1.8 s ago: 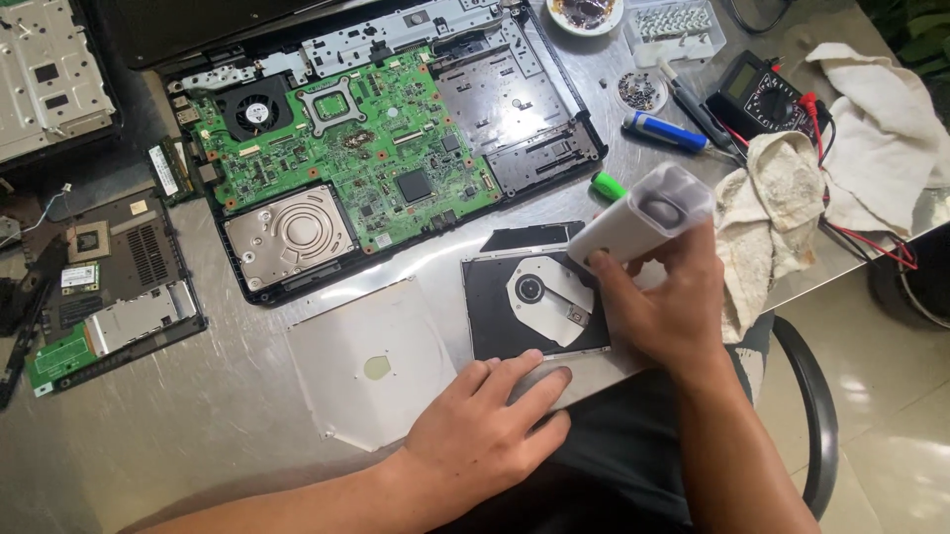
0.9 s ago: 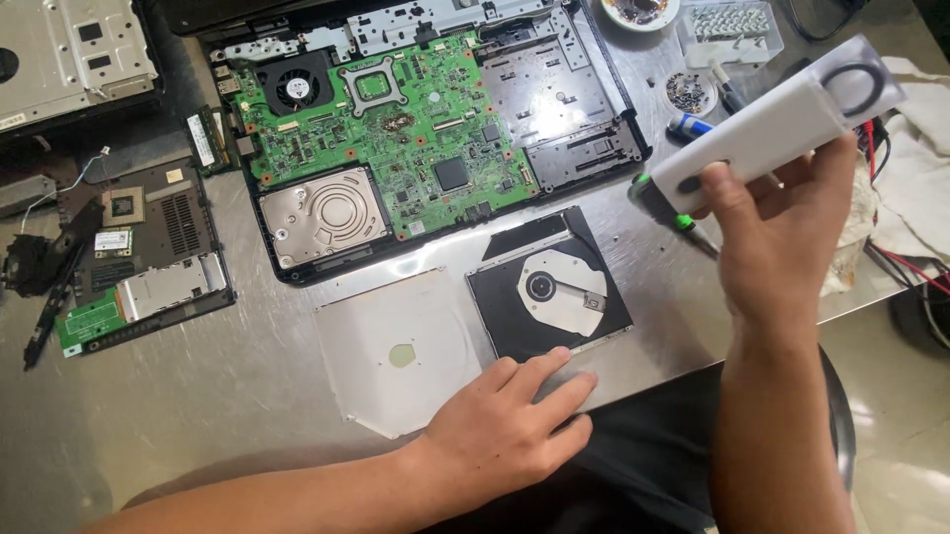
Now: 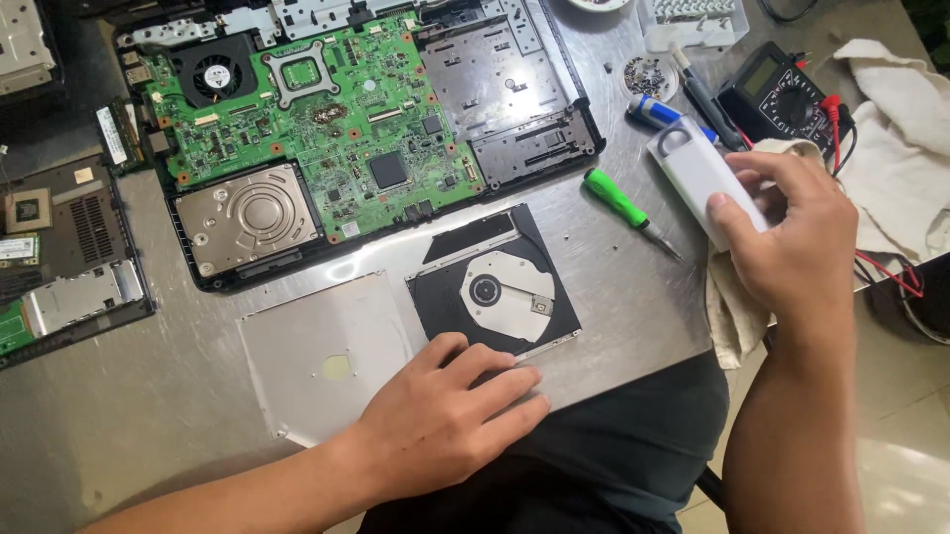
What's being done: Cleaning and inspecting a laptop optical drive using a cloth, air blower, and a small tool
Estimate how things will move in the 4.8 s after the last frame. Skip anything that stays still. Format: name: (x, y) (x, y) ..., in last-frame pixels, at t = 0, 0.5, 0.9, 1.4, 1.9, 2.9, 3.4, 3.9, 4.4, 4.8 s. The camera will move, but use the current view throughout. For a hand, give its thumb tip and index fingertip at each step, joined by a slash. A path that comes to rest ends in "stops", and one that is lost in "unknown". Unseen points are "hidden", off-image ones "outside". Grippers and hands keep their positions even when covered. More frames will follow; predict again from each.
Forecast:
white cleaning brush tool: (710, 184) (696, 215) stops
green-handled screwdriver: (629, 212) (618, 208) (580, 235) (539, 264) (541, 270) (541, 276) (537, 274) (537, 271) (526, 275) (543, 271)
left hand: (521, 402)/(532, 405) (515, 400)/(521, 409) (509, 398)/(514, 409) (506, 402)/(514, 410) stops
right hand: (718, 203)/(727, 163) (624, 219)/(642, 203) (602, 231)/(616, 229) (555, 254)/(570, 246) (552, 254)/(563, 245) (534, 263)/(558, 212) (535, 261)/(549, 226) (527, 262)/(532, 242) (528, 263)/(542, 247) (530, 261)/(539, 235)

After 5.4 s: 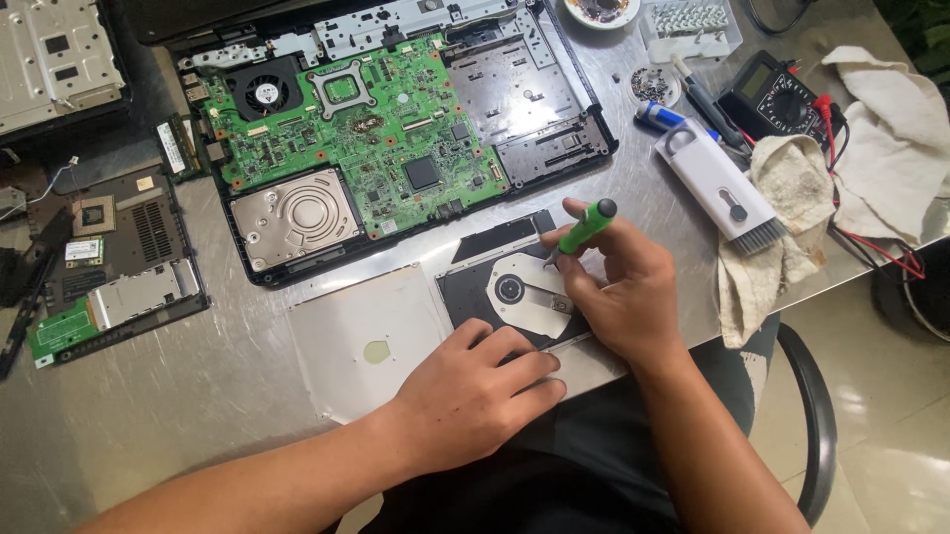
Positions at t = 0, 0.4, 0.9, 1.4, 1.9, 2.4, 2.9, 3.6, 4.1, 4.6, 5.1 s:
green-handled screwdriver: (582, 231) (605, 228) (610, 246) (613, 221) (720, 192) (724, 188) (555, 246) (549, 249) (533, 254) (529, 241) (511, 234)
right hand: (558, 256)/(568, 217) (570, 250)/(576, 203) (560, 251)/(568, 211) (569, 238)/(595, 203) (691, 197)/(678, 189) (706, 195)/(681, 186) (531, 263)/(531, 247) (523, 263)/(518, 252) (510, 269)/(504, 249) (517, 264)/(502, 240) (505, 257)/(507, 215)

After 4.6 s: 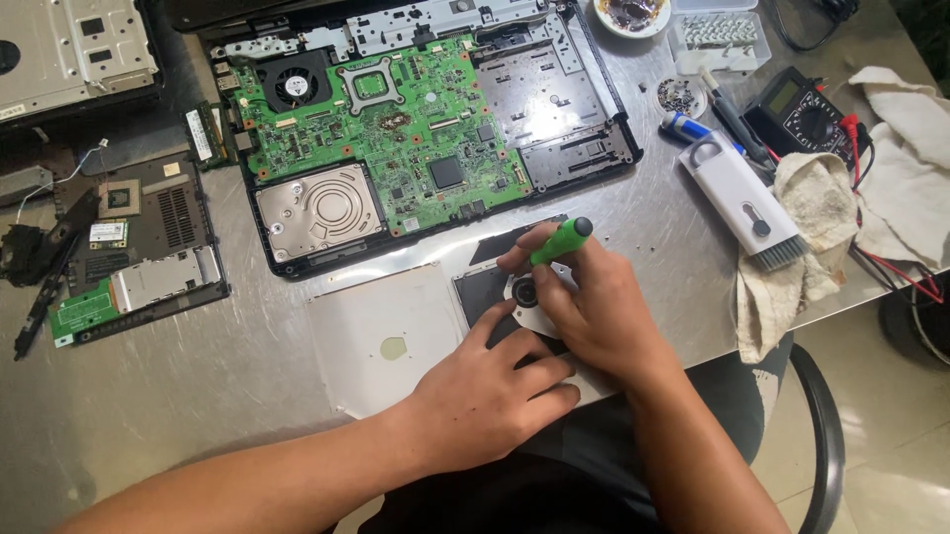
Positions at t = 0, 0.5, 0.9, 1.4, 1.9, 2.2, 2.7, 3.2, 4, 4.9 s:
green-handled screwdriver: (554, 246) (537, 239) (541, 239) (542, 236) (542, 245) (542, 234) (548, 238) (559, 236) (570, 236) (717, 192)
right hand: (541, 270)/(527, 245) (529, 262)/(534, 219) (524, 257)/(519, 241) (524, 256)/(528, 245) (516, 264)/(523, 245) (528, 265)/(531, 229) (517, 265)/(529, 236) (529, 265)/(529, 217) (534, 263)/(544, 194) (670, 208)/(685, 193)

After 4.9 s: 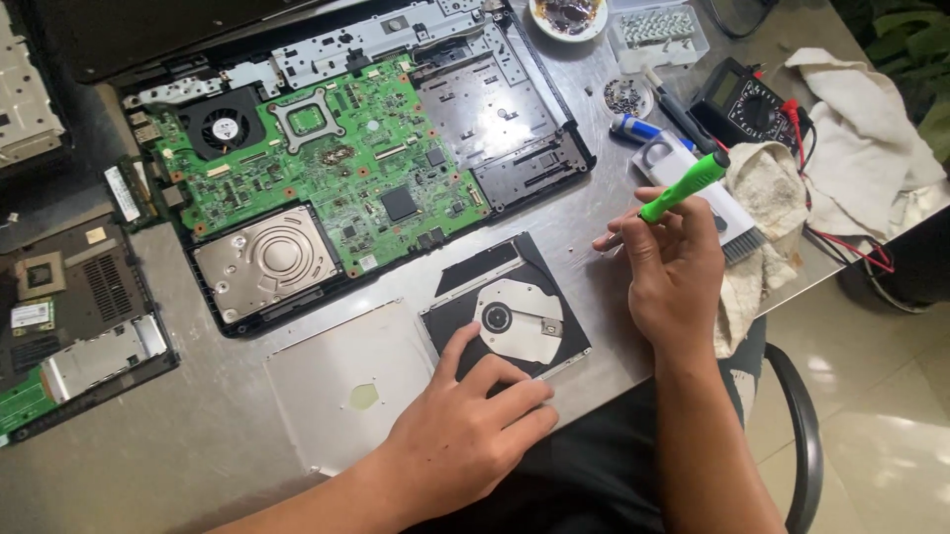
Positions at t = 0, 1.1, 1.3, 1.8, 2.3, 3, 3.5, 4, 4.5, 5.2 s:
green-handled screwdriver: (671, 196) (690, 207) (697, 206) (788, 220) (687, 241) (555, 300) (513, 319) (538, 299) (549, 320) (544, 324)
left hand: (522, 413)/(541, 417) (531, 422)/(547, 419) (532, 421)/(546, 419) (533, 420)/(542, 425) (543, 426)/(547, 432) (537, 431)/(547, 424) (533, 426)/(551, 418) (537, 429)/(546, 427) stops
right hand: (628, 216)/(640, 199) (615, 230)/(635, 221) (616, 228)/(634, 219) (709, 207)/(680, 219) (593, 268)/(634, 245) (511, 338)/(515, 324) (491, 345)/(528, 340) (509, 340)/(512, 309) (506, 341)/(506, 329) (511, 342)/(507, 297)

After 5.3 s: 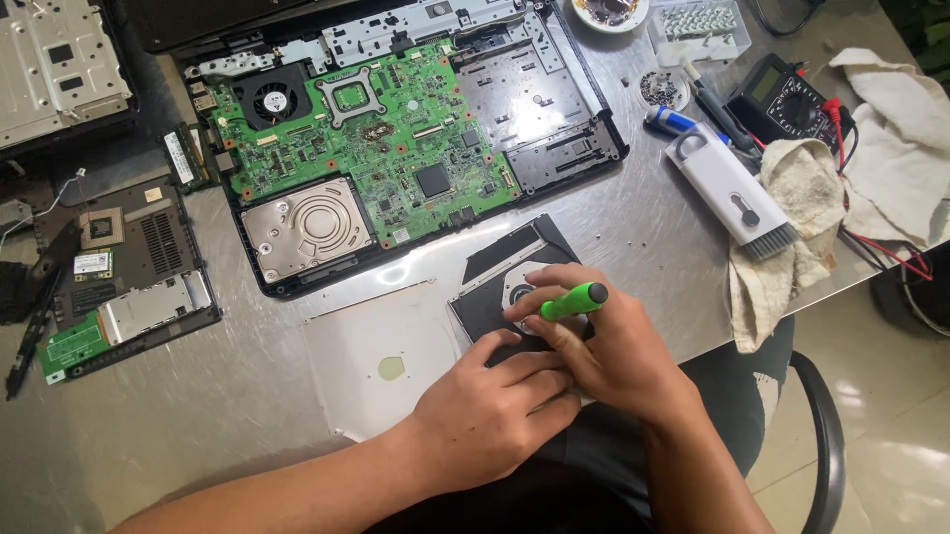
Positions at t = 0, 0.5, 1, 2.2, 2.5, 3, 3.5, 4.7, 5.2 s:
green-handled screwdriver: (567, 304) (556, 307) (559, 294) (548, 298) (554, 289) (561, 276) (560, 303) (580, 274) (747, 199)
left hand: (562, 403)/(575, 396) (556, 402)/(579, 396) (556, 402)/(571, 398) (553, 405)/(571, 400) (547, 411)/(572, 398) (548, 408)/(566, 401) (548, 408)/(567, 400) (551, 414)/(562, 402) (560, 407)/(558, 405)
right hand: (535, 320)/(529, 301) (541, 324)/(557, 260) (537, 310)/(575, 261) (540, 310)/(569, 276) (551, 312)/(578, 260) (533, 310)/(550, 249) (528, 316)/(550, 273) (547, 300)/(570, 240) (714, 212)/(713, 191)

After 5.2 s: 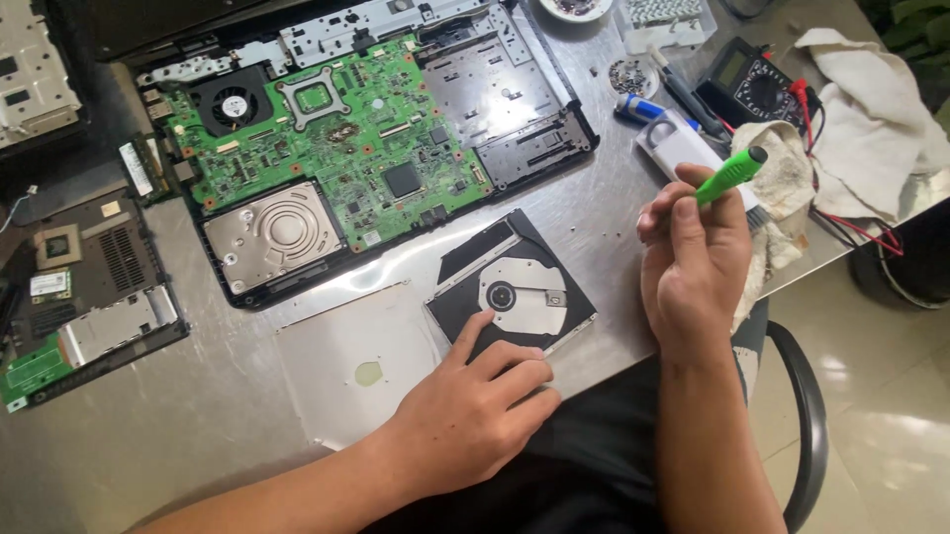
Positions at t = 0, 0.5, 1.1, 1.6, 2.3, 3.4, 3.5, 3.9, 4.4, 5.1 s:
green-handled screwdriver: (715, 184) (718, 180) (709, 187) (738, 192) (682, 242) (643, 239) (642, 241) (624, 238) (602, 232) (598, 223)
right hand: (683, 199)/(682, 178) (700, 193)/(686, 168) (698, 200)/(683, 155) (738, 198)/(716, 166) (644, 254)/(648, 248) (612, 240)/(623, 243) (611, 240)/(618, 238) (608, 242)/(609, 231) (607, 237)/(608, 228) (597, 236)/(598, 220)

